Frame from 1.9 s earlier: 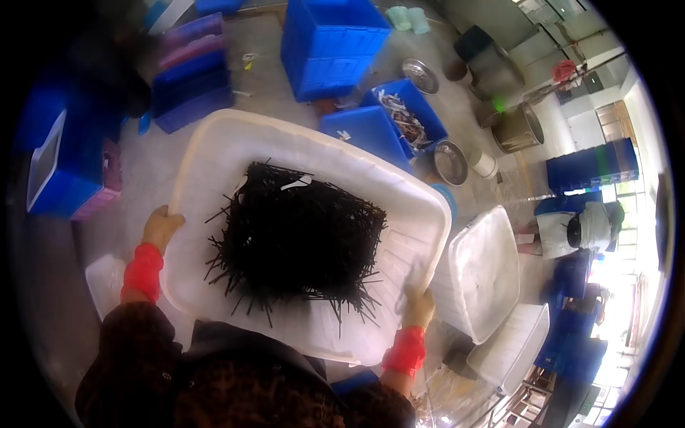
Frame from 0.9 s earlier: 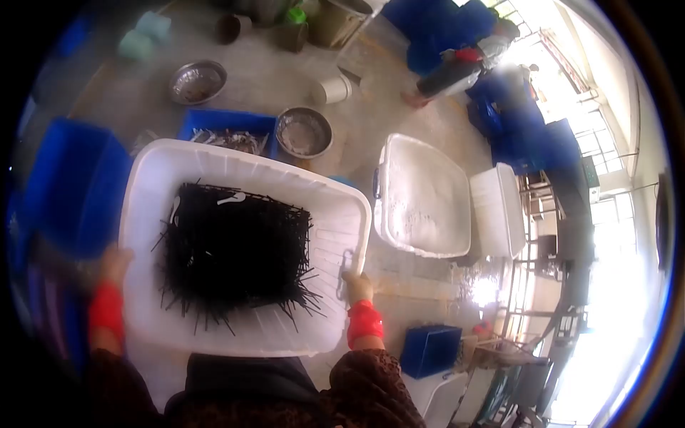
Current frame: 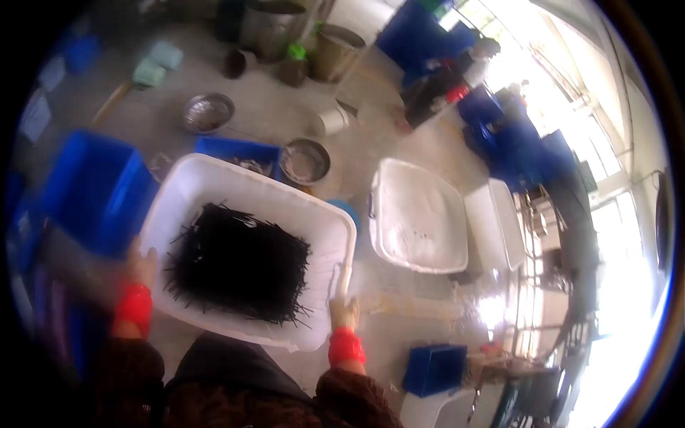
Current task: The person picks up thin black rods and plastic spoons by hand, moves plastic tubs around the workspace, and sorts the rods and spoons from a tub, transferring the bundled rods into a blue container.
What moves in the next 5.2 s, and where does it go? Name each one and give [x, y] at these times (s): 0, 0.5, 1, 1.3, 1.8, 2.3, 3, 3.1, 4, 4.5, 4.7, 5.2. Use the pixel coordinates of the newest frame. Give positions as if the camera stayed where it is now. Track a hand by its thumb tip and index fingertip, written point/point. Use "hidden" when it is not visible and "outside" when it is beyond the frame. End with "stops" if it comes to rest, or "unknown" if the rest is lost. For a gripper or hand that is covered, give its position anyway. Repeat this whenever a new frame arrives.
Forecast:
large white plastic tub: [246, 254] [245, 252] [245, 251] [239, 255] [228, 256] stops
left hand: [151, 255]/[135, 242] [156, 376]/[167, 382] [171, 383]/[181, 387] [164, 375]/[164, 373] [140, 221]/[141, 228] [198, 208]/[195, 207] [191, 213]/[187, 215] [192, 213]/[187, 218] [206, 213]/[200, 221] [204, 210]/[198, 217] [201, 210]/[199, 222] [200, 203]/[199, 211]
right hand: [334, 301]/[352, 304] [312, 381]/[314, 378] [331, 362]/[324, 365] [286, 373]/[292, 369] [190, 244]/[198, 255] [214, 207]/[217, 211] [236, 221]/[238, 223] [237, 219]/[236, 223] [220, 226]/[231, 224] [221, 223]/[231, 229] [214, 220]/[222, 224] [208, 219]/[211, 221]

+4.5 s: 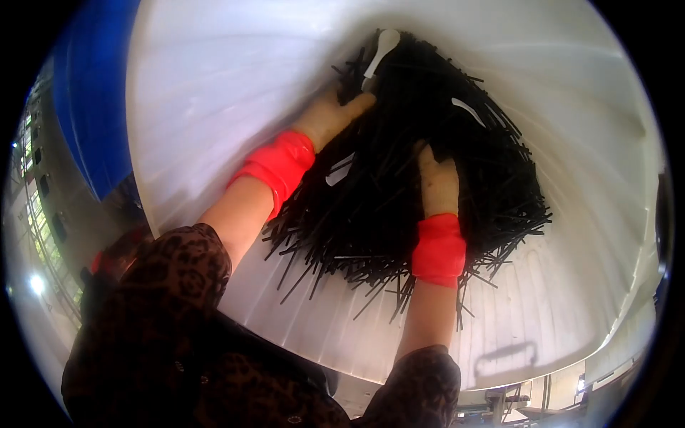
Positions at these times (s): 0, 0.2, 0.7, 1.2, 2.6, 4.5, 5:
bundle of thin black rods: [383, 150] [369, 151] [347, 130] [309, 175] [341, 135] [312, 179] [314, 300]
left hand: [372, 104]/[351, 104] [362, 101]/[351, 125] [356, 98]/[351, 111] [300, 166]/[311, 145] [339, 122]/[336, 116] [320, 205]/[357, 162] [301, 328]/[309, 282]
right hand: [418, 153]/[439, 162] [397, 153]/[421, 151] [379, 141]/[389, 134] [321, 196]/[335, 169] [368, 132]/[381, 124] [357, 200]/[352, 190] [326, 308]/[321, 300]

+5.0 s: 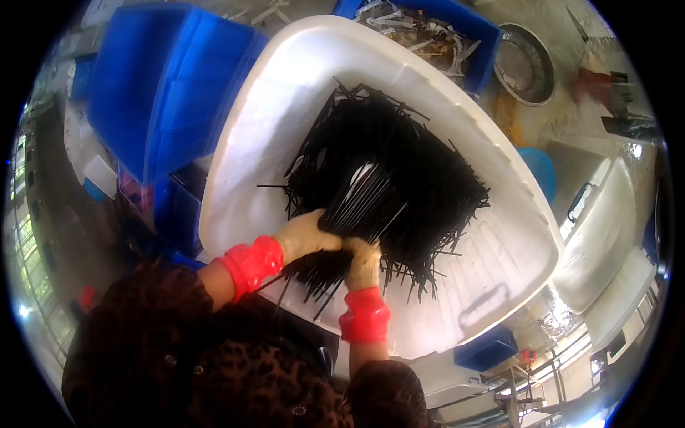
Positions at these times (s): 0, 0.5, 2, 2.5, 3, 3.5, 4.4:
bundle of thin black rods: [348, 227] [352, 258] [105, 408] hidden [97, 90] [64, 121] hidden
left hand: [343, 247]/[336, 228] [356, 273]/[363, 262] [104, 418]/[107, 404] [24, 153]/[32, 138] [100, 100]/[107, 95] [126, 159]/[139, 136] [322, 190]/[321, 176]
right hand: [347, 251]/[344, 244] [351, 265]/[363, 246] [133, 414]/[136, 408] [33, 139]/[36, 135] [95, 130]/[106, 120] [269, 196]/[279, 186] [359, 239]/[372, 230]

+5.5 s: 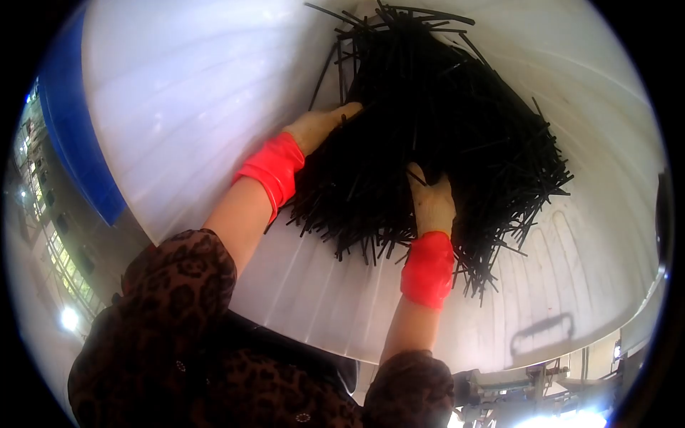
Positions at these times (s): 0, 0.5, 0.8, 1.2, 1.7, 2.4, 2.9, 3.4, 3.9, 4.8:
bundle of thin black rods: [375, 139] [371, 139] [341, 157] [373, 140] [352, 127] [350, 146] [358, 253] [399, 195] [393, 147] [424, 233]
left hand: [335, 132]/[359, 113] [349, 107]/[371, 107] [326, 171]/[329, 157] [344, 134]/[328, 121] [333, 108]/[341, 102] [334, 120]/[344, 123] [353, 284]/[364, 231] [395, 217]/[407, 192] [380, 165]/[386, 149] [389, 296]/[407, 230]
right hand: [414, 171]/[447, 178] [403, 154]/[415, 152] [383, 165]/[401, 140] [407, 160]/[437, 143] [381, 125]/[404, 120] [369, 157]/[380, 144] [376, 263]/[384, 235] [427, 196]/[427, 175] [394, 180]/[407, 169] [407, 272]/[422, 241]

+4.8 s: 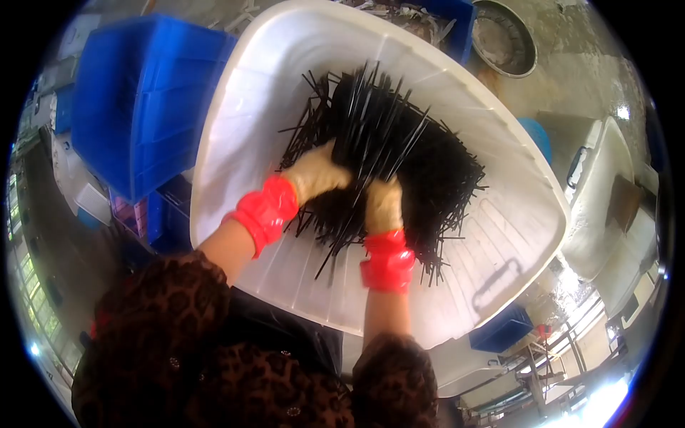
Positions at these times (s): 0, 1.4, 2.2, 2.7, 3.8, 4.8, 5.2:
bundle of thin black rods: [362, 160] [375, 236] hidden [70, 120] hidden hidden hidden
bundle of thin black rods: hidden hidden hidden hidden hidden [372, 176] [354, 166]
left hand: [352, 189]/[355, 162] [374, 250]/[378, 233] unknown
right hand: [359, 186]/[363, 171] [378, 245]/[385, 234] unknown

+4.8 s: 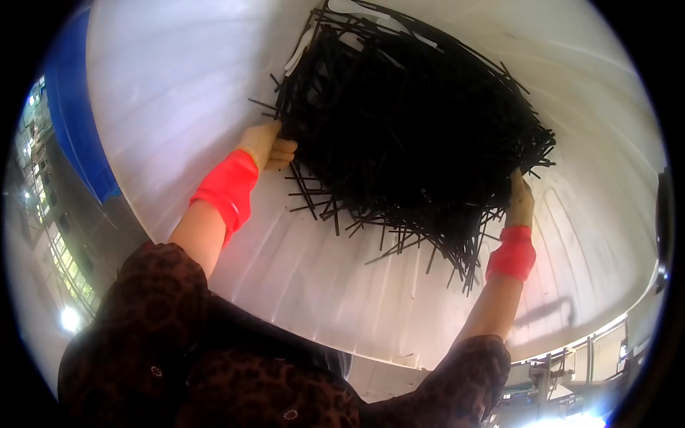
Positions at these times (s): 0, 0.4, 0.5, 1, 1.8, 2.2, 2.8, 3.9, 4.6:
bundle of thin black rods: [396, 144] [359, 133] [348, 128] [310, 125] [261, 107] [341, 119] [354, 94] [235, 81] [322, 76]
left hand: [278, 130]/[285, 140] [268, 134]/[261, 122] [260, 126]/[247, 115] [254, 123]/[275, 104] [218, 106]/[227, 84] [327, 98]/[317, 91] [342, 59]/[343, 69] [204, 71]/[235, 58] [307, 62]/[322, 55]
right hand: [515, 174]/[509, 178] [423, 171]/[443, 164] [428, 156]/[451, 155] [392, 138]/[388, 120] [308, 110]/[308, 116] [364, 151]/[366, 139] [407, 108]/[402, 95] [264, 66]/[303, 45] [345, 72]/[341, 60]

